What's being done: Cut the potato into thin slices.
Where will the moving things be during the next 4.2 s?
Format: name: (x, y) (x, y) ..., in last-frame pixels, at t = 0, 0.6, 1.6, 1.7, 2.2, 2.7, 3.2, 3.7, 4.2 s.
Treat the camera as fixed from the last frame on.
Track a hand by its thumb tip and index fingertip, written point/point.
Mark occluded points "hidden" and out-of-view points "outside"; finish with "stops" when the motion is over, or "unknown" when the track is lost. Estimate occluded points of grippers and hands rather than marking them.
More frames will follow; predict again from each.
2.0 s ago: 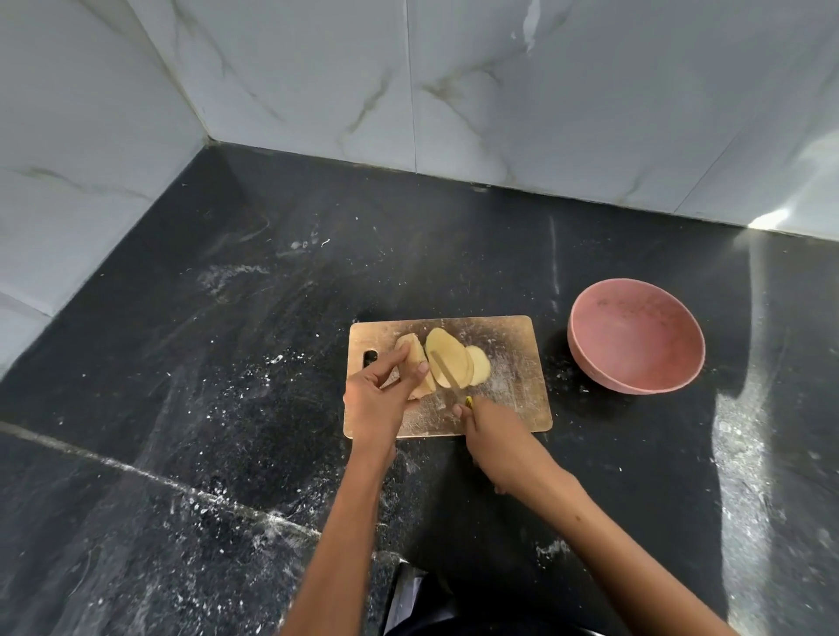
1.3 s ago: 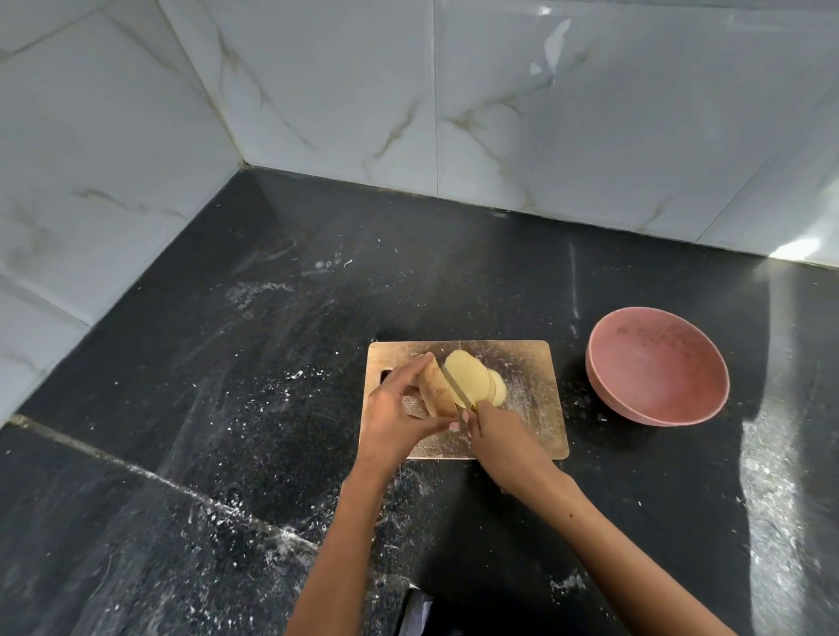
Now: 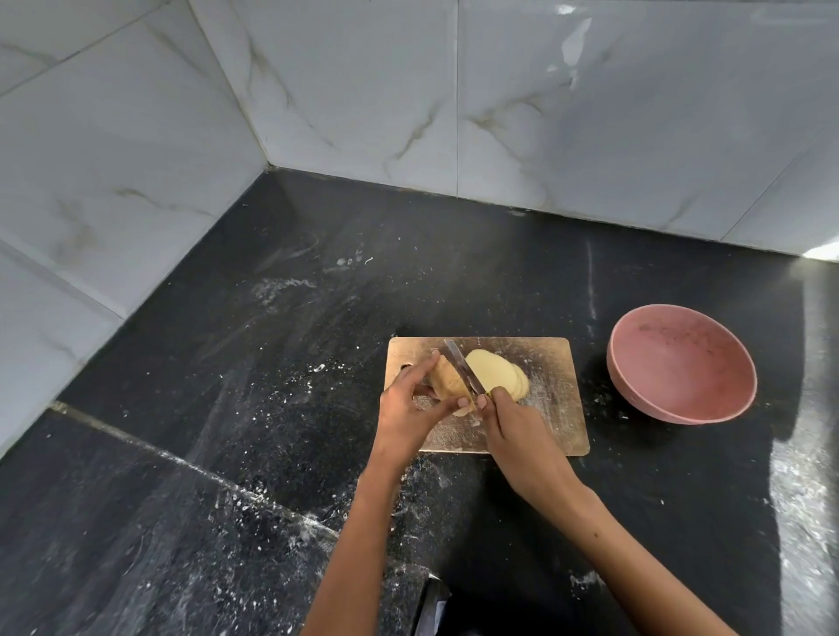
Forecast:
small knife with yellow handle: (473, 382) (472, 386) (471, 385) (470, 385) (469, 389) (472, 397) (477, 406) stops
left hand: (472, 401)/(440, 352) (462, 387)/(436, 355) (460, 385)/(435, 361) (459, 384)/(435, 361) (460, 384)/(436, 363) (459, 385)/(439, 364) (458, 377)/(440, 363) stops
right hand: (479, 396)/(484, 421) (476, 402)/(480, 417) (473, 401)/(479, 423) (473, 403)/(479, 422) (470, 406)/(476, 417) (474, 414)/(479, 426) (477, 420)/(481, 432) (480, 422)/(486, 432) (486, 419)/(486, 418)

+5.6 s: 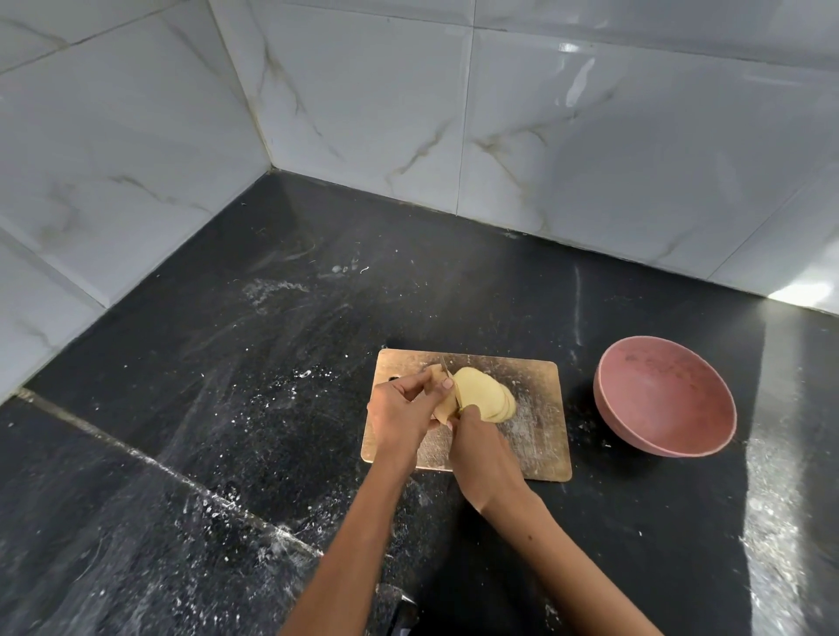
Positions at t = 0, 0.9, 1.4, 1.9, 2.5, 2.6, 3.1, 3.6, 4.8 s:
small knife with yellow handle: (455, 408) (460, 422) (469, 418) (474, 420) (467, 414) (469, 413) (460, 408) (461, 419) (463, 409)
left hand: (450, 387)/(430, 373) (447, 391)/(430, 376) (469, 394)/(438, 370) (470, 394)/(437, 369) (464, 391)/(433, 371) (463, 393)/(434, 371) (455, 392)/(434, 371) (454, 394)/(432, 375) (450, 405)/(434, 379)
right hand: (463, 423)/(456, 426) (468, 443)/(462, 434) (467, 425)/(469, 433) (465, 428)/(471, 437) (465, 420)/(466, 441) (466, 418)/(467, 440) (457, 414)/(461, 430) (459, 432)/(462, 438) (460, 419)/(463, 443)

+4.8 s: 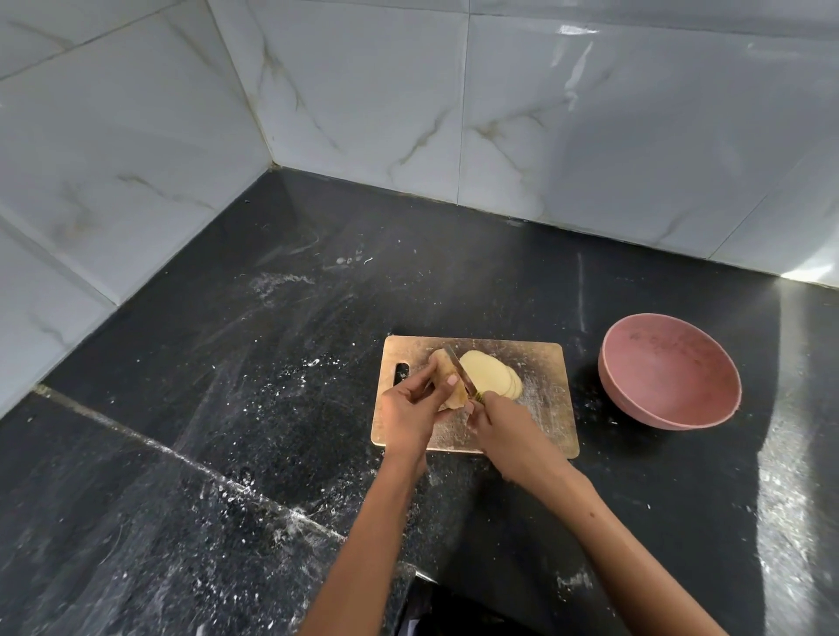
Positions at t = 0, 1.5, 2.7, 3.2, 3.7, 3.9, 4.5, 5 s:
small knife with yellow handle: (471, 388) (466, 390) (468, 391) (475, 408) (470, 397) (472, 410) (471, 400) (474, 422)
left hand: (457, 386)/(441, 362) (461, 374)/(445, 359) (461, 371)/(444, 359) (465, 366)/(442, 355) (463, 361)/(442, 351) (460, 362)/(442, 351) (462, 367)/(444, 356) (456, 372)/(439, 358)
right hand: (467, 398)/(472, 422) (470, 405)/(467, 407) (471, 407)/(466, 413) (477, 424)/(474, 420) (473, 412)/(467, 410) (476, 427)/(472, 419) (466, 414)/(464, 419) (470, 437)/(470, 444)

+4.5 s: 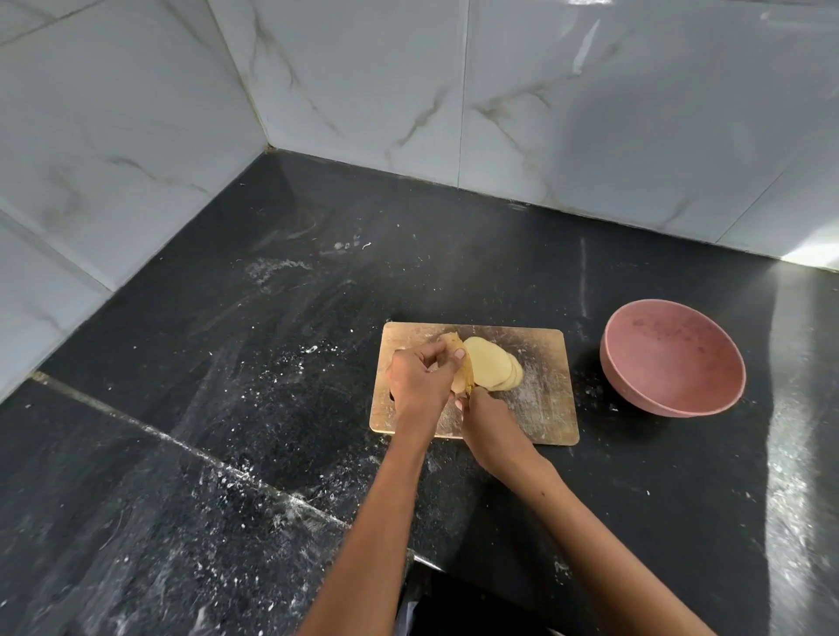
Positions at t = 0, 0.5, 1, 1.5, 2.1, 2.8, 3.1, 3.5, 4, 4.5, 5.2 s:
small knife with yellow handle: (471, 387) (473, 409) (479, 408) (506, 410) (484, 375) (482, 383) (480, 377) (478, 381) (478, 394) (482, 417) (492, 418)
left hand: (461, 354)/(443, 343) (456, 359)/(438, 345) (458, 360)/(443, 345) (470, 364)/(450, 348) (469, 366)/(452, 350) (484, 364)/(455, 344) (472, 363)/(456, 347) (476, 366)/(454, 349) (473, 363)/(448, 348) (465, 362)/(449, 349) (463, 373)/(449, 351)
right hand: (465, 402)/(463, 406) (470, 425)/(469, 431) (469, 417)/(471, 442) (506, 429)/(507, 452) (483, 383)/(486, 407) (491, 412)/(489, 402) (490, 392)/(487, 393) (486, 395)/(483, 392) (488, 418)/(483, 411) (491, 438)/(488, 440) (491, 433)/(490, 459)

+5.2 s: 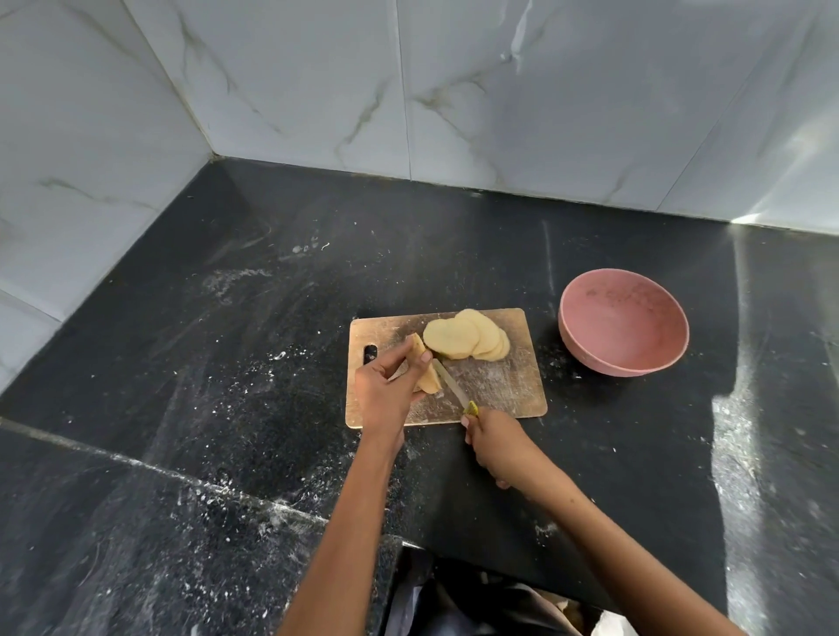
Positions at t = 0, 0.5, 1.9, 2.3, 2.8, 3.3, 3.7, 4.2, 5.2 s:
small knife with yellow handle: (463, 399) (470, 357) (448, 350) (441, 361) (445, 373) (450, 376) (448, 368) (448, 366) (446, 378)
left hand: (430, 359)/(415, 340) (434, 362)/(419, 338) (451, 387)/(406, 335) (449, 388)/(401, 340) (449, 392)/(404, 343) (449, 392)/(408, 343) (445, 398)/(418, 340) (435, 356)/(412, 341) (428, 358)/(411, 343)
right hand: (463, 413)/(465, 438) (469, 368)/(474, 387) (455, 363)/(451, 379) (449, 376)/(452, 396) (449, 388)/(458, 402) (453, 392)/(461, 404) (457, 391)/(460, 398) (446, 381)/(452, 397) (449, 394)/(450, 400)

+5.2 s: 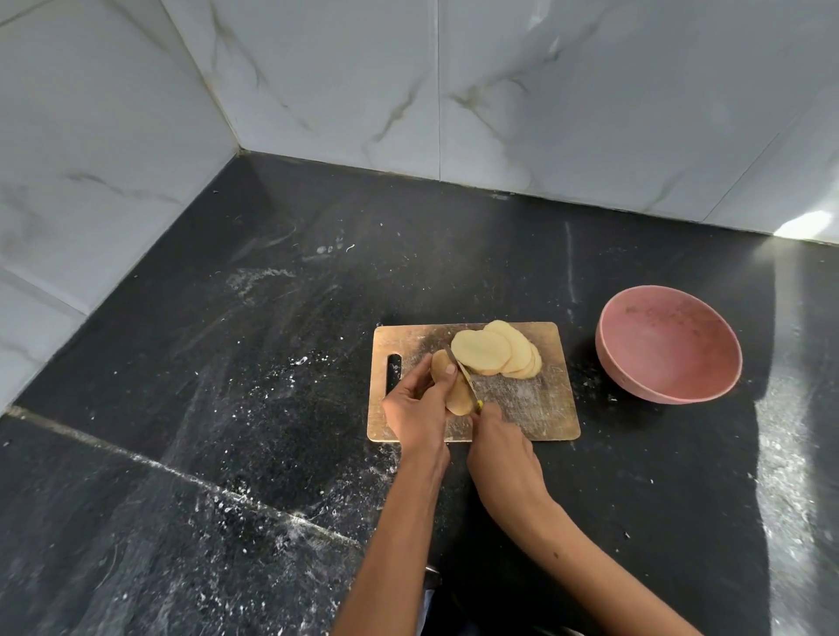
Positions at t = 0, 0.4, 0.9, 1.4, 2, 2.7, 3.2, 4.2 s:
small knife with yellow handle: (475, 396) (470, 388) (476, 405) (472, 400) (468, 410) (467, 427) (464, 426) (482, 444)
left hand: (456, 374)/(438, 356) (456, 372)/(437, 357) (459, 376)/(438, 357) (457, 374)/(439, 356) (453, 378)/(436, 360) (440, 381)/(428, 364) (457, 389)/(429, 366) (452, 401)/(435, 359)
right hand: (478, 414)/(478, 419) (479, 410)/(475, 410) (483, 427)/(481, 425) (465, 416)/(465, 421) (464, 427)/(462, 430) (469, 450)/(468, 443) (466, 449)/(460, 452) (485, 465)/(485, 494)

